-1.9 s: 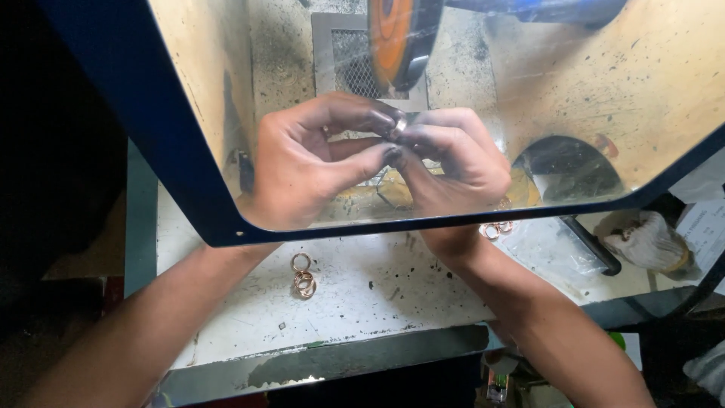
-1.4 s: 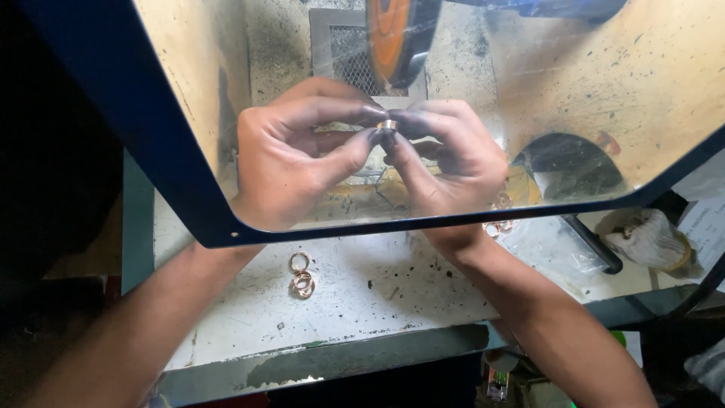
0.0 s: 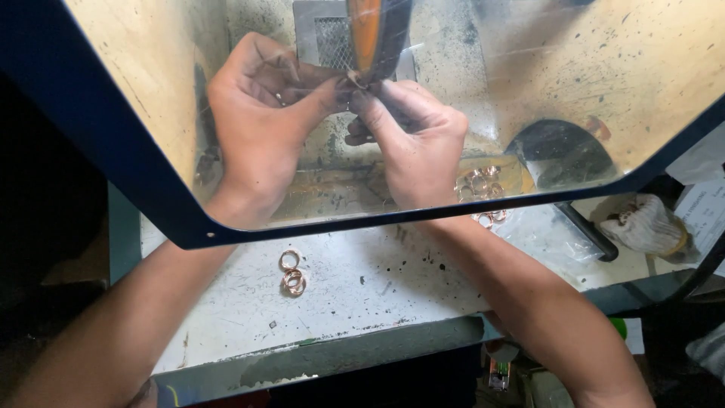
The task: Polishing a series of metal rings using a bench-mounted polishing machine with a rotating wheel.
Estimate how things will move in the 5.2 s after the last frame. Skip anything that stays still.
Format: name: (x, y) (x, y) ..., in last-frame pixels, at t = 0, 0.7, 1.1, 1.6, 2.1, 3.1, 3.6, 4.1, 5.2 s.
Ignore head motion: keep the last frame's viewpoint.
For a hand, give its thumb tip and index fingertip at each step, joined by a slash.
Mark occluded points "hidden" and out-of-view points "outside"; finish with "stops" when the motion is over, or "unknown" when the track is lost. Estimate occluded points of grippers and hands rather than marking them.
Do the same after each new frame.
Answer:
shiny rose-gold metal ring: (358, 80) (369, 119) (368, 110) (373, 89) (372, 88) (360, 99) (369, 119) (372, 123) (363, 92)
left hand: (354, 81)/(300, 74) (353, 126)/(318, 119) (352, 112)/(327, 106) (363, 95)/(332, 76) (362, 98)/(329, 85) (346, 105)/(313, 92) (352, 128)/(320, 105) (357, 132)/(325, 116) (365, 89)/(332, 77)
right hand: (356, 96)/(354, 79) (365, 130)/(370, 110) (369, 128)/(372, 109) (364, 104)/(368, 92) (365, 101)/(370, 92) (365, 120)/(367, 100) (372, 127)/(374, 108) (376, 131)/(372, 112) (367, 89)/(360, 89)

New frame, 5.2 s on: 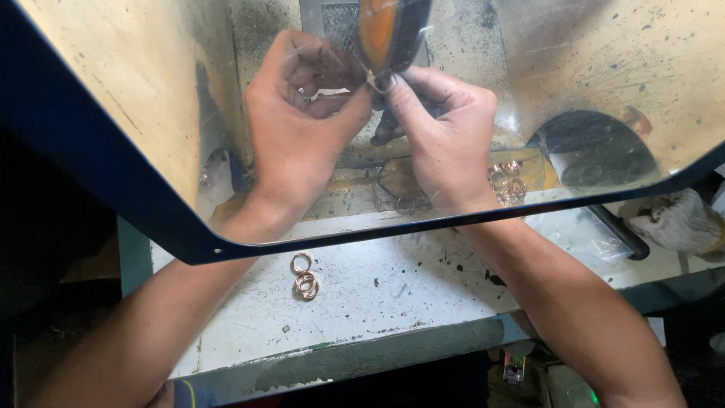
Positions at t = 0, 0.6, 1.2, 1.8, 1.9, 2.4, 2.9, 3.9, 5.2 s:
shiny rose-gold metal ring: (376, 83) (370, 80) (387, 122) (393, 120) (393, 118) (393, 93) (397, 76) (367, 94) (322, 101)
left hand: (378, 79)/(342, 68) (363, 94)/(332, 71) (370, 135)/(341, 132) (377, 135)/(339, 122) (378, 130)/(340, 117) (378, 114)/(339, 77) (381, 88)/(341, 66) (356, 94)/(312, 80) (309, 103)/(295, 72)
right hand: (380, 79)/(372, 79) (381, 92)/(379, 71) (396, 123)/(398, 103) (397, 126)/(399, 109) (398, 123)/(398, 107) (397, 106)/(396, 91) (393, 82)/(395, 79) (381, 105)/(377, 97) (602, 139)/outside

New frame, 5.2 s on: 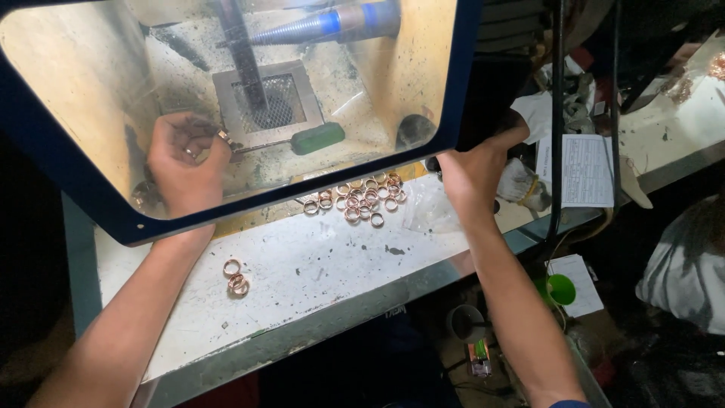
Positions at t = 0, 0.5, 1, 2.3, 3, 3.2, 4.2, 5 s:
shiny rose-gold metal ring: (224, 136) (228, 137) (229, 138) (240, 135) (226, 120) (228, 121) (249, 118) (248, 121)
green polishing compound bar: (317, 138) (317, 138) (317, 138) (317, 138) (273, 133) (274, 134) hidden hidden
left hand: (215, 139)/(199, 119) (222, 142)/(207, 122) (224, 141)/(209, 123) (234, 139)/(222, 122) (228, 131)/(215, 109) (228, 131)/(215, 113) (246, 121)/(242, 111) (243, 132)/(236, 119)
right hand: (420, 127)/(511, 119) (424, 135)/(515, 116) (428, 132)/(514, 122) (335, 167)/(315, 145) (259, 136)/(264, 115) (254, 129)/(256, 108) (256, 135)/(243, 117) (254, 130)/(246, 123)

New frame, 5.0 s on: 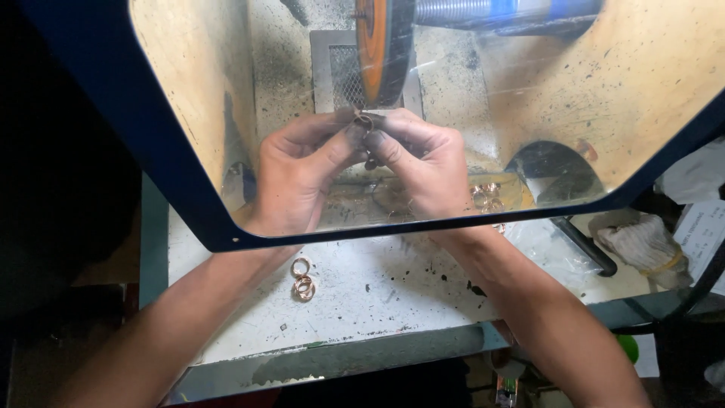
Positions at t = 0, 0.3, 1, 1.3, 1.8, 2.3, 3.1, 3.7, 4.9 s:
shiny rose-gold metal ring: (362, 122) (375, 118) (381, 117) (368, 119) (369, 119) (377, 119) (382, 121) (375, 122) (376, 118)
left hand: (355, 136)/(349, 117) (368, 118)/(356, 124) (373, 120)/(363, 119) (371, 121)/(365, 111) (372, 106)/(364, 91) (374, 118)/(363, 113) (382, 138)/(370, 113) (371, 112)/(362, 103) (366, 114)/(355, 110)
right hand: (368, 137)/(357, 122) (388, 114)/(370, 114) (389, 114)/(373, 108) (371, 129)/(366, 117) (367, 122)/(357, 109) (387, 116)/(372, 110) (382, 127)/(385, 115) (368, 129)/(362, 112) (379, 119)/(365, 110)

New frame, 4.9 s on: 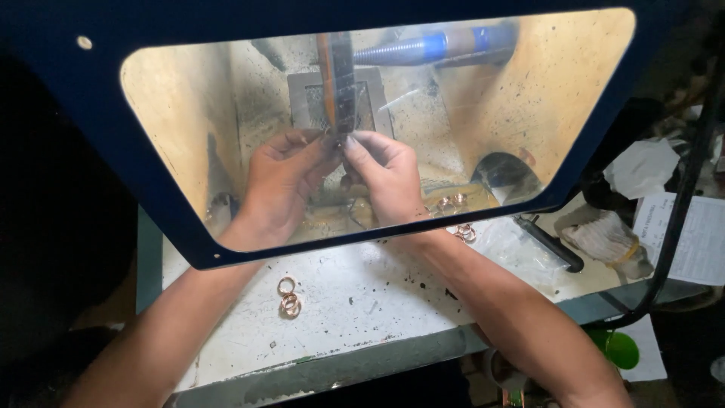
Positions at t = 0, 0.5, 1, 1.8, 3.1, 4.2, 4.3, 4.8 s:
shiny rose-gold metal ring: (342, 142) (341, 141) (340, 145) (342, 143) (342, 143) (338, 140) (337, 140) (327, 142)
left hand: (332, 139)/(324, 137) (335, 143)/(327, 144) (341, 148)/(328, 138) (334, 145)/(310, 119) (338, 139)/(318, 128) (336, 138)/(319, 130) (336, 138)/(319, 131) (325, 145)/(298, 150)
right hand: (344, 142)/(332, 136) (346, 142)/(335, 140) (340, 151)/(343, 146) (338, 155)/(342, 141) (341, 152)/(344, 138) (335, 149)/(336, 138) (329, 152)/(333, 141) (331, 153)/(334, 142)

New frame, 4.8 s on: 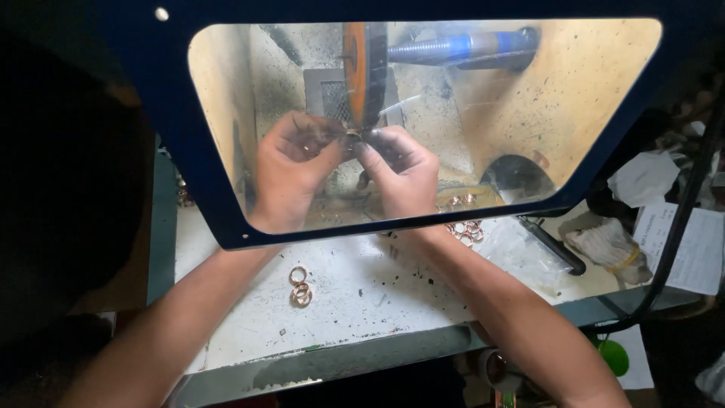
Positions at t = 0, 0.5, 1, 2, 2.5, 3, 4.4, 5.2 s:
left hand: (349, 138)/(323, 141) (357, 137)/(335, 143) (357, 140)/(338, 145) (354, 139)/(354, 128) (356, 139)/(352, 128) (355, 139)/(352, 129) (360, 135)/(368, 132) (362, 141)/(372, 137)
right hand: (354, 146)/(356, 135) (367, 139)/(363, 132) (367, 138)/(364, 127) (367, 133)/(362, 125) (363, 135)/(361, 123) (364, 136)/(364, 124) (363, 141)/(362, 132) (358, 140)/(359, 130)

